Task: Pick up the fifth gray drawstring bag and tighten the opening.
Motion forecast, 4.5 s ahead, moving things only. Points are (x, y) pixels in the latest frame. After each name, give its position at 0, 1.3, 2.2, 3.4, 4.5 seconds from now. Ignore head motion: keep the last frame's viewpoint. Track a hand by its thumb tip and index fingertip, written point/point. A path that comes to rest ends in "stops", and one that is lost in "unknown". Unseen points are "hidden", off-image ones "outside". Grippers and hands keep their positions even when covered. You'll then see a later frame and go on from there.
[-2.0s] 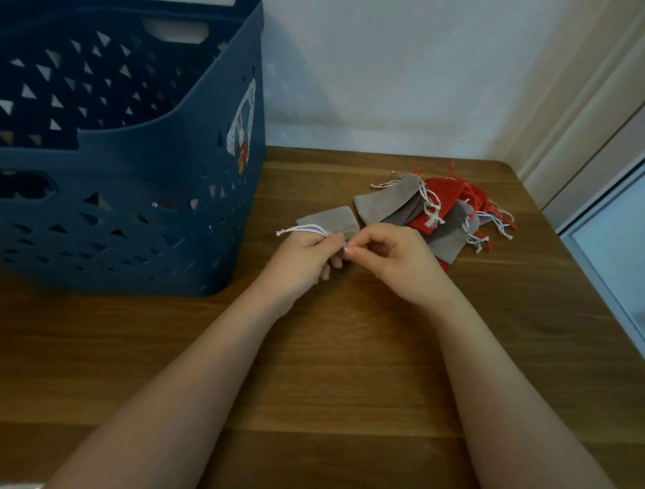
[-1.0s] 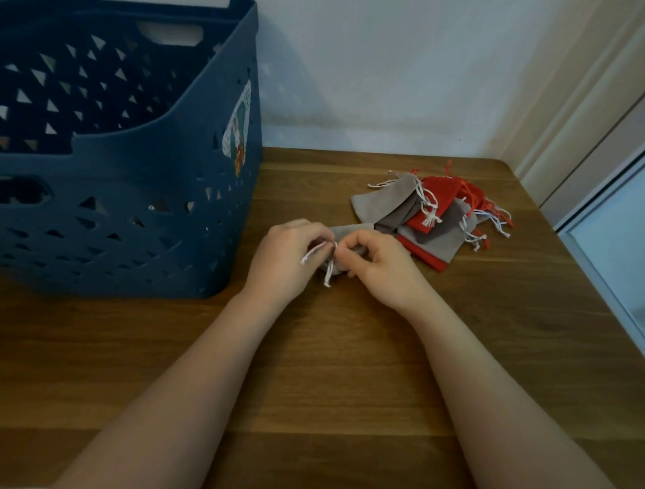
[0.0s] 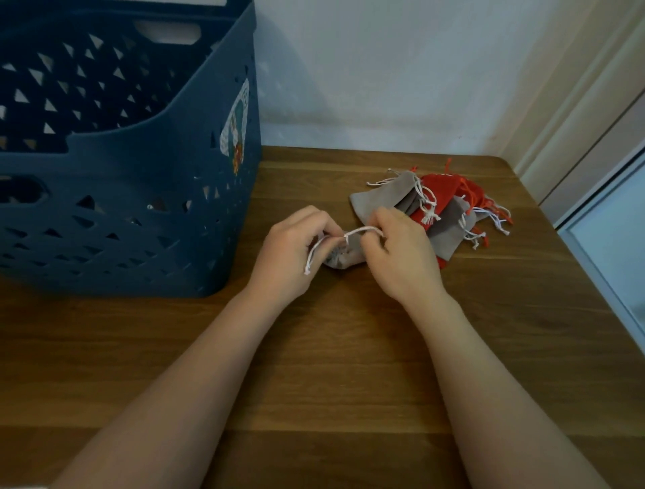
light gray drawstring bag: (348, 253) (338, 269) (367, 256) (356, 274) (351, 269)
left hand: (340, 237)/(342, 237) (335, 208)/(328, 200) (346, 233)/(350, 256) (334, 223)/(342, 250) (340, 235)/(346, 224)
right hand: (362, 229)/(361, 242) (339, 231)/(334, 247) (375, 212)/(368, 203) (332, 248)/(336, 241) (341, 240)/(337, 238)

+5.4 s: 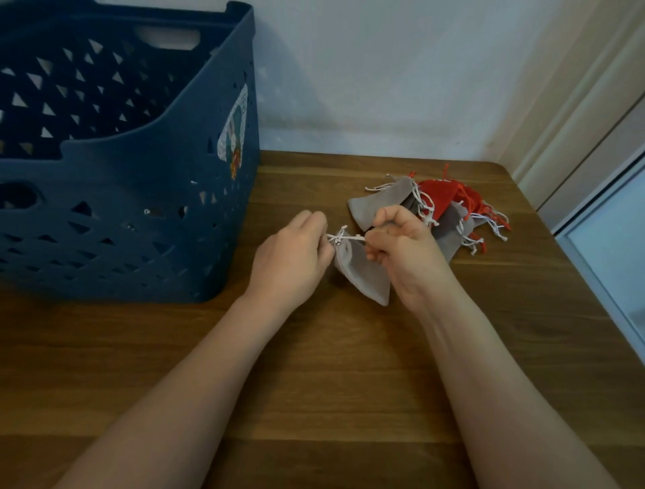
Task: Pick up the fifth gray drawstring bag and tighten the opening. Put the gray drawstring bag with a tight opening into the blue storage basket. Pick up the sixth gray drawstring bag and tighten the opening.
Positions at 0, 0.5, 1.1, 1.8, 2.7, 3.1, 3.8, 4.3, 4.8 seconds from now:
light gray drawstring bag: (364, 270) (341, 257) outside hidden hidden hidden hidden hidden hidden
light gray drawstring bag: (378, 203) (378, 203) (378, 203) (370, 210) (366, 195) (368, 236) (367, 261) (359, 247) (364, 219)
left hand: (328, 231)/(326, 238) (320, 211)/(326, 221) (173, 7)/outside (347, 134)/(365, 141) (334, 200)/(336, 166) (340, 221)/(334, 184) (343, 229)/(333, 248) (308, 202)/(320, 226) (281, 182)/(301, 204)
right hand: (366, 237)/(368, 223) (352, 234)/(346, 221) (255, 15)/(235, 5) (372, 182)/(360, 175) (386, 178)/(386, 167) (382, 204)/(375, 194) (374, 217)/(381, 240) (418, 200)/(428, 231) (428, 176)/(407, 200)

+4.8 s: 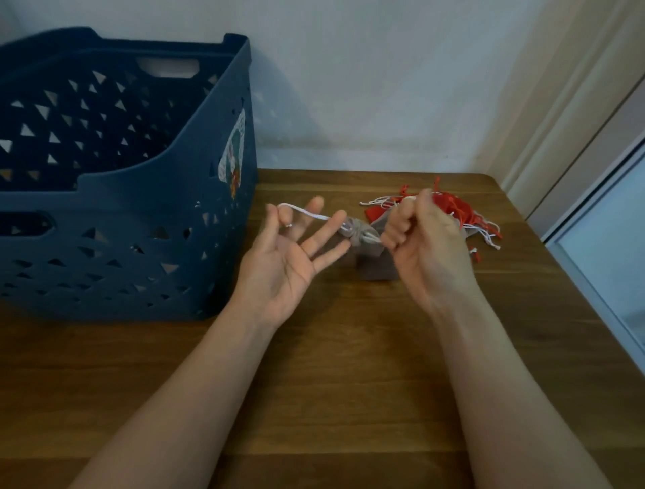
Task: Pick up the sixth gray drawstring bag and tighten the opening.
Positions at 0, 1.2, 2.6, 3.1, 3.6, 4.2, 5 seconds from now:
light gray drawstring bag: (360, 234) (346, 274) (341, 266) (339, 273) (341, 281) (347, 284) (349, 272)
left hand: (280, 201)/(299, 222) (331, 248)/(345, 267) (333, 251)/(343, 267) (342, 260)/(349, 262) (333, 260)/(339, 251) (345, 264)/(357, 245) (331, 244)/(337, 256)
right hand: (418, 191)/(400, 215) (356, 245)/(340, 245) (332, 273)/(329, 290) (343, 268)/(339, 266) (338, 267)/(334, 270) (348, 260)/(333, 269) (380, 224)/(360, 229)

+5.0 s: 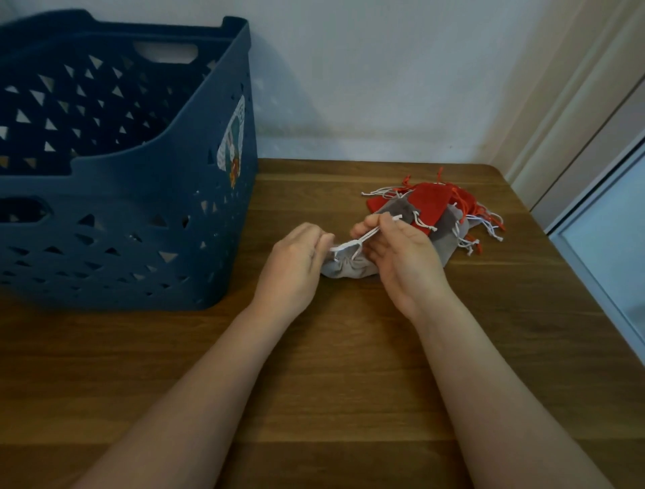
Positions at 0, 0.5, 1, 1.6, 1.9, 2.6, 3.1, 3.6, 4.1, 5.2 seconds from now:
light gray drawstring bag: (350, 262) (338, 268) (351, 277) (357, 272) (362, 273) (349, 286) (349, 276) (354, 272) (353, 272) (351, 265)
left hand: (331, 234)/(338, 246) (318, 216)/(324, 242) (353, 236)/(343, 229) (339, 243)/(352, 259) (350, 256)/(354, 272) (336, 239)/(340, 268) (337, 239)/(343, 262) (349, 246)/(349, 250) (346, 253)/(351, 251) (351, 255)/(353, 244)
right hand: (381, 214)/(361, 219) (334, 245)/(316, 253) (352, 227)/(343, 236) (384, 210)/(359, 229) (388, 204)/(369, 230) (339, 251)/(325, 243) (350, 251)/(341, 245) (344, 243)/(346, 232) (343, 243)/(348, 228) (351, 251)/(340, 258)

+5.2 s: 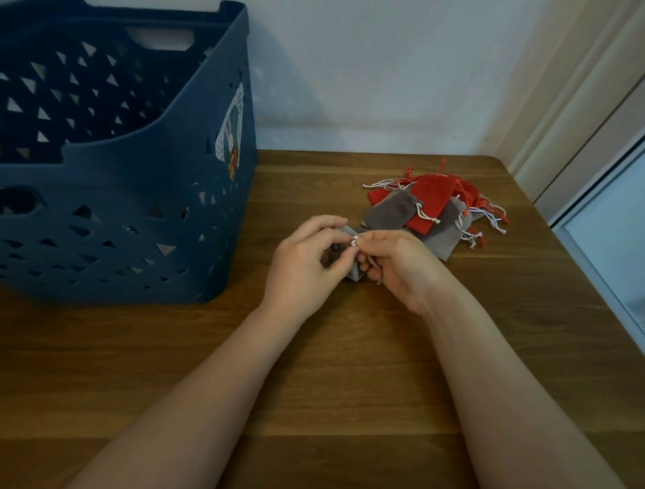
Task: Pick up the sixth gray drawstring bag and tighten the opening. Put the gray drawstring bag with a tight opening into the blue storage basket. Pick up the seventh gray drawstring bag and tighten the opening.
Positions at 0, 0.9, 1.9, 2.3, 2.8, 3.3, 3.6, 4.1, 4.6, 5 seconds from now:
light gray drawstring bag: (353, 258) (345, 250) (115, 140) hidden hidden hidden hidden hidden hidden hidden
dark gray drawstring bag: (357, 268) (357, 268) (357, 268) (357, 268) (357, 243) (363, 230) (362, 241) (372, 243) (366, 254) (350, 261)
left hand: (353, 247)/(355, 236) (314, 223)/(321, 238) (182, 46)/outside (307, 163)/(314, 152) (339, 214)/(343, 189) (321, 203)/(335, 231) (309, 203)/(314, 222) (302, 208)/(299, 233) (354, 246)/(355, 237) (341, 227)/(345, 238)
right hand: (353, 244)/(341, 250) (353, 227)/(348, 222) (202, 52)/(181, 13) (354, 197)/(343, 188) (351, 226)/(343, 210) (373, 210)/(374, 201) (401, 200)/(397, 231) (425, 197)/(422, 212) (413, 199)/(399, 202) (358, 248)/(353, 223)

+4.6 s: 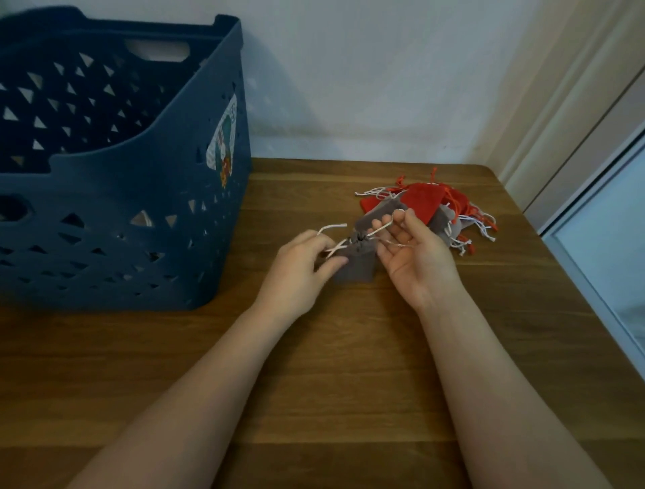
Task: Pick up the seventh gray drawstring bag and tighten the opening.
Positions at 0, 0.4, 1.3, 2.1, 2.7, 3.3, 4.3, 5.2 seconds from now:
dark gray drawstring bag: (355, 261) (339, 268) (352, 266) (346, 267) (336, 228) (339, 266) (338, 255) (343, 268)
left hand: (344, 254)/(345, 245) (331, 235)/(336, 246) (313, 230)/(313, 213) (339, 237)/(331, 254) (309, 220)/(314, 241) (312, 211)/(317, 232) (330, 227)/(342, 244) (341, 244)/(346, 269)
right hand: (402, 207)/(388, 211) (348, 255)/(343, 231) (363, 248)/(354, 231) (370, 229)/(376, 253) (402, 200)/(392, 217) (354, 227)/(342, 232) (357, 225)/(342, 218) (356, 230)/(340, 210)

